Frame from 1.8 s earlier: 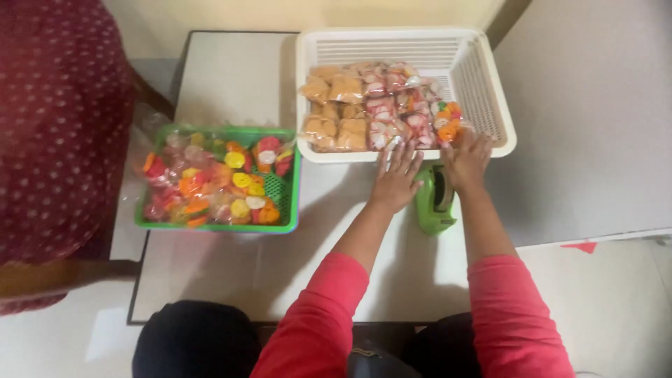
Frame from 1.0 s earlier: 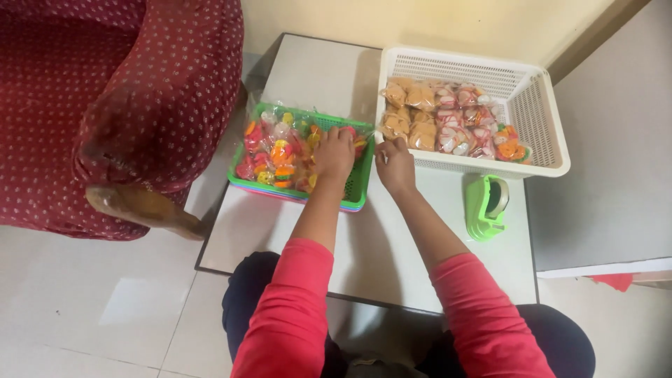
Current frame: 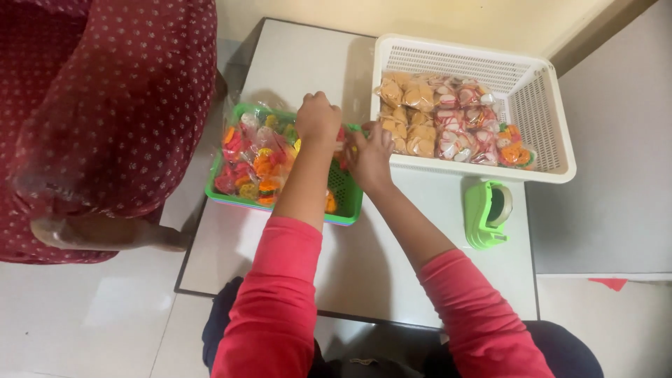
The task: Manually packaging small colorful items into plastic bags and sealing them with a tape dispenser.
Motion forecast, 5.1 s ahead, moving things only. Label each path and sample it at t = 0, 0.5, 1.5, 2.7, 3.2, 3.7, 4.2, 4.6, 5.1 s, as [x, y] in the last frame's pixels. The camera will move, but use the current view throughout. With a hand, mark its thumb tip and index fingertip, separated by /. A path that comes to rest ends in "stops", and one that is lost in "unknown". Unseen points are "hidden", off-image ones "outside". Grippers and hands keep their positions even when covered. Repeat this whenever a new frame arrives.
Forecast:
clear plastic bag of colorful pieces: [341, 147] [391, 154] [403, 220] [399, 231] [398, 234] [397, 233] [396, 236] [397, 240] [398, 243]
left hand: [329, 107]/[325, 106] [386, 118]/[383, 127] [404, 225]/[398, 196] [405, 212]/[401, 209] [400, 213]/[397, 210] [399, 218]/[392, 215] [395, 217]/[394, 214] [407, 223]/[398, 218] [411, 227]/[398, 219]
right hand: [348, 148]/[351, 141] [404, 156]/[417, 155] [423, 208]/[418, 203] [420, 209]/[415, 210] [408, 220]/[405, 217] [425, 209]/[418, 206] [407, 223]/[400, 219] [428, 209]/[418, 210] [405, 222]/[400, 218]

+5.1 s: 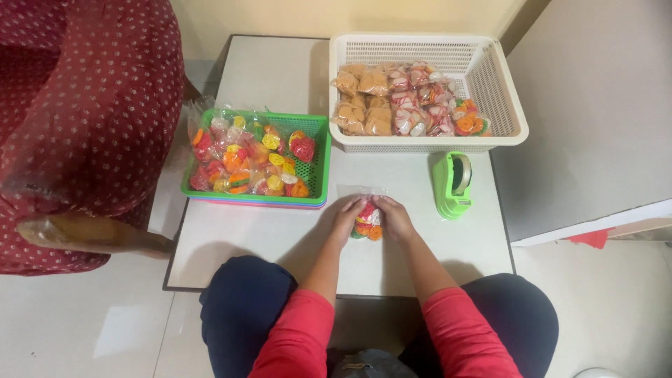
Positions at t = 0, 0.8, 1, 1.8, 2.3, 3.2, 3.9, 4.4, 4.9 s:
left hand: [372, 198]/[364, 196] [370, 196]/[362, 196] [372, 198]/[364, 197] [360, 188]/[350, 181] [379, 187]/[376, 186] [367, 191]/[366, 187] [371, 199]/[368, 197] [371, 199]/[368, 198] [373, 208]/[371, 204]
right hand: [369, 196]/[365, 195] [376, 187]/[368, 185] [386, 184]/[373, 181] [373, 197]/[367, 195] [369, 205]/[366, 201] [383, 195]/[378, 190] [377, 194]/[375, 192] [372, 196]/[374, 195] [380, 196]/[377, 196]

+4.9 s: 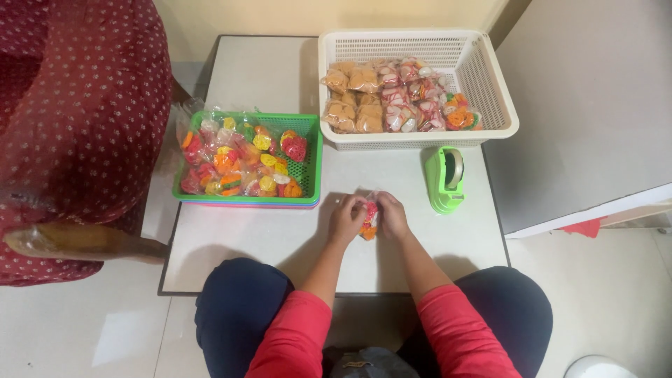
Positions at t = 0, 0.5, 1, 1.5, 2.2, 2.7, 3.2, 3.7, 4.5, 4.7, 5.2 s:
left hand: [366, 206]/[364, 202] [374, 205]/[367, 200] [368, 201]/[364, 199] [360, 193]/[358, 194] [366, 192]/[366, 192] [368, 200]/[366, 192] [365, 201]/[365, 197] [365, 203]/[367, 197] [356, 200]/[356, 194] stops
right hand: [372, 194]/[370, 194] [368, 194]/[366, 192] [362, 196]/[362, 194] [363, 200]/[367, 189] [362, 203]/[363, 196] [366, 202]/[366, 198] [365, 201]/[363, 192] [362, 200]/[361, 194] [362, 204]/[361, 195] stops

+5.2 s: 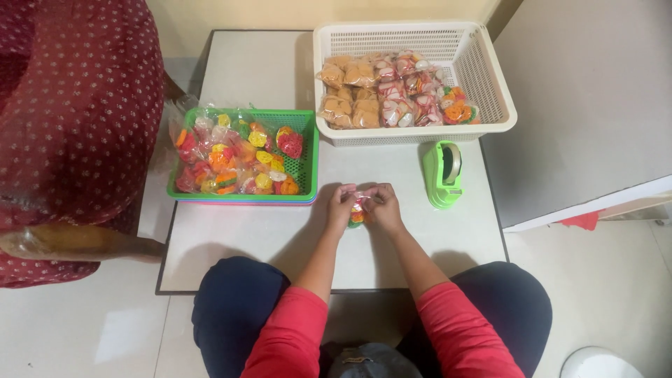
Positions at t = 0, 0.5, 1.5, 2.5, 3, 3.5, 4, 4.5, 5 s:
strip of clear tape: hidden hidden hidden hidden [455, 191] [454, 195] [392, 186] hidden hidden
right hand: [365, 200]/[365, 195] [363, 194]/[365, 190] [369, 188]/[372, 183] [454, 184]/[458, 184] [457, 193]/[465, 195] [461, 198]/[458, 197] [394, 187]/[393, 185] [363, 194]/[384, 172] [360, 194]/[381, 179]

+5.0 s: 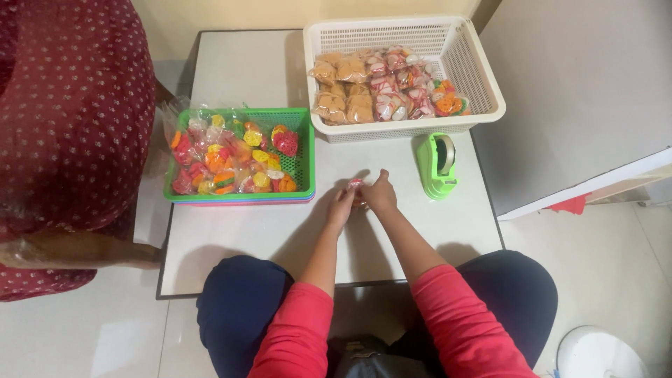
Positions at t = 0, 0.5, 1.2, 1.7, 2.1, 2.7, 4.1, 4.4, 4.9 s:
clear plastic bag of colorful pieces: [357, 193] [359, 193] [374, 180] [370, 188] stops
left hand: [362, 184]/[355, 188] [362, 181]/[348, 186] [349, 175]/[365, 177] [377, 190]/[355, 185] [375, 187]/[353, 185] [369, 188]/[352, 185] [351, 190]/[349, 188] [365, 187]/[352, 185] [369, 188]/[354, 185]
right hand: [359, 188]/[378, 173] [364, 182]/[377, 176] [361, 185]/[376, 172] [367, 185]/[370, 172] [368, 182]/[369, 176] [365, 187]/[368, 178] [378, 179]/[380, 176] [372, 184]/[376, 178] [367, 188]/[371, 176]

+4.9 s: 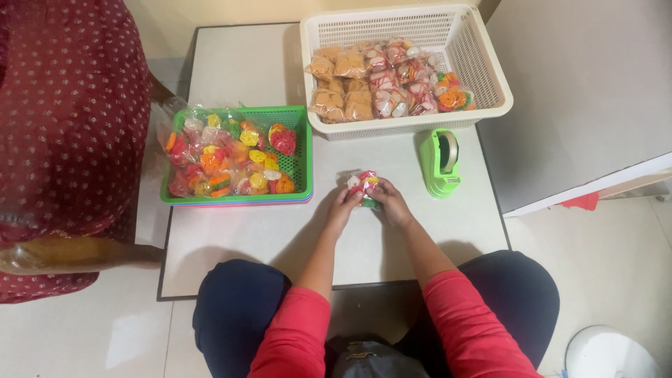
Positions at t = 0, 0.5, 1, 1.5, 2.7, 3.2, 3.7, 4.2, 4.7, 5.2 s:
clear plastic bag of colorful pieces: [364, 187] [357, 191] [355, 192] [355, 191] [352, 186] [373, 162] [459, 73] [468, 63] [467, 71] [459, 73]
left hand: [367, 189]/[352, 185] [366, 184]/[346, 181] [353, 183]/[346, 183] [350, 181]/[331, 186] [346, 182]/[333, 182] [368, 160]/[352, 163] [445, 79]/[439, 60] [469, 64]/[465, 59] [464, 80]/[460, 66] [450, 117]/[448, 100]
right hand: [366, 188]/[370, 176] [362, 194]/[364, 179] [368, 184]/[363, 176] [379, 182]/[375, 182] [370, 187]/[366, 186] [384, 158]/[392, 142] [472, 70]/[488, 60] [475, 71]/[479, 55] [468, 80]/[478, 67] [471, 104]/[473, 96]

